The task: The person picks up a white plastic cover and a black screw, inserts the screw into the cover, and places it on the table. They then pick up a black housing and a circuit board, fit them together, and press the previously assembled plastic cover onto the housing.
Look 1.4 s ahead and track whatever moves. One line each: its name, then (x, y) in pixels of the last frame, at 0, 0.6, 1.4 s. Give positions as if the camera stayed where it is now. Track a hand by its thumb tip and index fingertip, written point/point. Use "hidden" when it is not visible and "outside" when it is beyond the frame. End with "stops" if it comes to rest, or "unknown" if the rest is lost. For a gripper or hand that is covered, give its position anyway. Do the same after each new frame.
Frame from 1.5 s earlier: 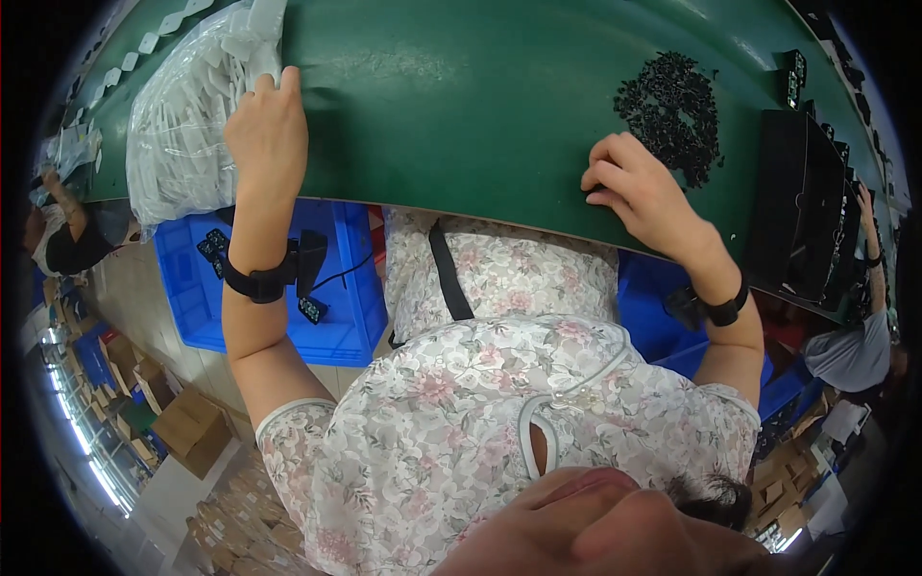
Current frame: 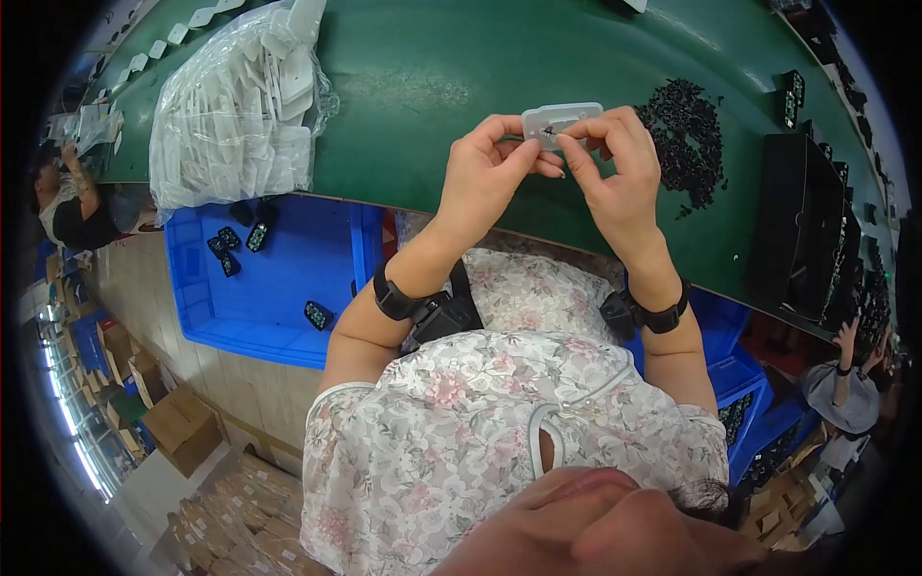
white plastic cover: (562, 124) (556, 133) (483, 114)
small black screw: (549, 131) (550, 141) (474, 103)
left hand: (535, 139)/(541, 122) (540, 146)/(537, 135) (462, 83)/(467, 79)
right hand: (567, 137)/(579, 132) (563, 146)/(584, 127) (700, 58)/(717, 45)

